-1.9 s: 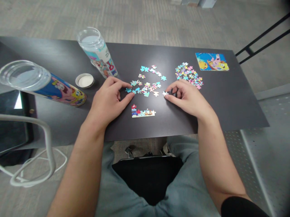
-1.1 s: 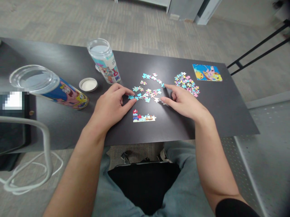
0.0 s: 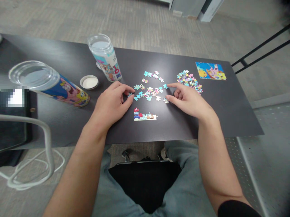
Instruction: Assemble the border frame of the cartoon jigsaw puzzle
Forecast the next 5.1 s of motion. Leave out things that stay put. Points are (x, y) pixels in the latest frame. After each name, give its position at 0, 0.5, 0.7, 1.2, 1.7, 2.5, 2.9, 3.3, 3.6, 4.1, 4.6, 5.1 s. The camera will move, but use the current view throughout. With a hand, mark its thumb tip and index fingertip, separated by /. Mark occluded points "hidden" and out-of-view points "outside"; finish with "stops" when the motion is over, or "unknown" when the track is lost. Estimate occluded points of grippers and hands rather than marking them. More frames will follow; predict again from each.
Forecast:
left hand: (130, 96)/(134, 93) (130, 96)/(134, 93) (131, 96)/(135, 93) (129, 95)/(134, 90) (130, 95)/(134, 90) (128, 94)/(130, 87) (129, 94)/(133, 90) stops
right hand: (166, 98)/(164, 89) (166, 98)/(164, 89) (166, 98)/(164, 89) (165, 98)/(165, 89) (166, 99)/(165, 89) (157, 68)/(153, 64) (163, 69)/(160, 67) (152, 78)/(152, 76) (148, 83)/(145, 82) (160, 72)/(155, 70) (160, 74)/(157, 72) (162, 73)/(157, 71)

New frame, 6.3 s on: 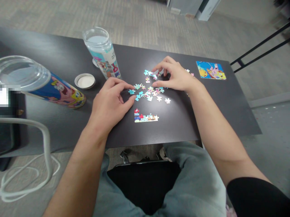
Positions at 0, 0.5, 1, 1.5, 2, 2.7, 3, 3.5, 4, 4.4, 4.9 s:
cream patterned puzzle edge piece: (143, 87) (143, 87) (142, 85) (145, 83) (160, 114) (159, 117) (160, 118) (159, 117) (156, 117) stops
left hand: (133, 97)/(134, 91) (132, 97)/(133, 91) (132, 96)/(134, 91) (133, 95)/(135, 91) (145, 106)/(140, 93) (156, 113)/(153, 101) (158, 114)/(153, 100) (154, 114)/(153, 99) (148, 110)/(150, 96) (147, 111)/(146, 96) (146, 114)/(144, 95)
right hand: (151, 88)/(151, 73) (148, 91)/(149, 84) (143, 90)/(142, 83) (142, 87)/(146, 84) (157, 119)/(159, 111) (156, 120)/(159, 114) (160, 120)/(162, 117) (158, 119)/(159, 117) (158, 98)/(155, 89) (146, 85)/(145, 80) (153, 90)/(153, 85)

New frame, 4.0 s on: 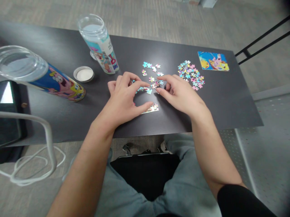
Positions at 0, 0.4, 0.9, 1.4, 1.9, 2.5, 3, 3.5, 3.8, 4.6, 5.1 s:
pale patterned puzzle edge piece: (152, 79) (152, 79) (152, 79) (150, 81) (150, 82) (151, 82) (151, 81) (157, 107) (158, 110) stops
left hand: (147, 102)/(148, 89) (146, 104)/(145, 88) (145, 107)/(143, 88) (146, 107)/(144, 89) (147, 106)/(145, 89) (148, 106)/(144, 89) (148, 107)/(144, 89) (151, 109)/(143, 88) (151, 109)/(142, 89) (147, 108)/(143, 88) (147, 108)/(143, 87)
right hand: (157, 91)/(154, 81) (145, 78)/(143, 72) (152, 83)/(153, 78) (149, 84)/(149, 81) (148, 85)/(151, 81) (151, 85)/(150, 81) (149, 86)/(150, 82) (152, 113)/(158, 109) (151, 115)/(159, 112) (146, 80)/(147, 76) (143, 82)/(148, 74)

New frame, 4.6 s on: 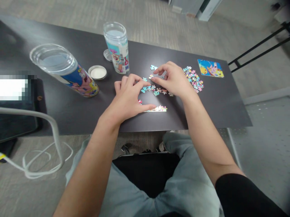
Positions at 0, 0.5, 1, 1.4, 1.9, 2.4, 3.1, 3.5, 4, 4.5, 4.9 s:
tan and pink puzzle edge piece: (151, 77) (152, 77) (168, 105) (168, 107) stops
pink puzzle corner piece: (164, 84) (164, 84) (164, 84) (164, 84) (164, 84) (164, 84) (164, 84) (165, 85) (167, 87) (180, 87) (181, 101)
left hand: (153, 107)/(150, 88) (153, 107)/(150, 87) (158, 107)/(150, 86) (165, 105)/(149, 85) (162, 106)/(149, 86) (160, 105)/(148, 88) (154, 104)/(148, 88) (155, 104)/(150, 88) (153, 98)/(149, 87) stops
right hand: (153, 82)/(153, 77) (150, 83)/(155, 76) (163, 110)/(168, 106) (164, 109)/(168, 108) (164, 109)/(169, 109) (167, 110)/(169, 108) (165, 88)/(162, 82) (164, 88)/(163, 87) (163, 91)/(167, 87) (175, 91)/(179, 88) (173, 99)/(177, 95)

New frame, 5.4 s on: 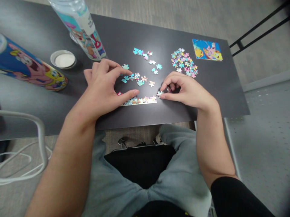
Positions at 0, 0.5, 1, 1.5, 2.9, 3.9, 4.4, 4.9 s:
pink puzzle corner piece: (169, 90) (169, 90) (169, 90) (171, 92) (165, 98) stops
peach and white puzzle piece: (152, 83) (152, 83) (152, 83) (152, 83) (152, 83) (152, 83) (151, 84) (157, 87)
left hand: (142, 92)/(131, 78) (147, 96)/(132, 78) (157, 93)/(154, 86) (161, 95)/(156, 87) (162, 93)/(155, 86) (126, 80)/(120, 74) (129, 101)/(122, 92) (127, 100)/(121, 91)
right hand: (159, 98)/(161, 93) (157, 105)/(160, 99) (166, 95)/(165, 88) (171, 97)/(171, 90) (162, 103)/(166, 100) (162, 97)/(166, 92) (150, 89)/(151, 87) (157, 91)/(158, 87)

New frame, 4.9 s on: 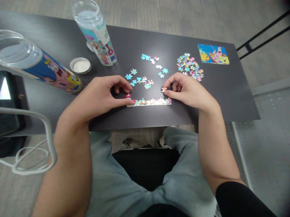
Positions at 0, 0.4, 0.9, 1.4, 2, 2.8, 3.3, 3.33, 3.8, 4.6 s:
peach and white puzzle piece: (164, 90) (167, 89) (168, 95) (167, 97) stops
pale blue and pink puzzle piece: (145, 80) (145, 80) (145, 80) (145, 80) (145, 80) (145, 80) (143, 81) (143, 81) (145, 82) (162, 86)
left hand: (135, 102)/(130, 93) (136, 99)/(130, 91) (140, 94)/(133, 85) (141, 97)/(134, 86) (142, 98)/(133, 87) (135, 102)/(129, 91) (135, 103)/(127, 92) (135, 104)/(127, 93) (133, 105)/(125, 94) (146, 102)/(139, 94)
right hand: (163, 94)/(164, 90) (164, 92)/(162, 90) (164, 97)/(171, 94) (164, 98)/(170, 97) (165, 98)/(171, 95) (152, 85)/(151, 81) (143, 83)/(144, 81) (143, 84)/(144, 81) (147, 85)/(148, 82) (157, 91)/(166, 85)

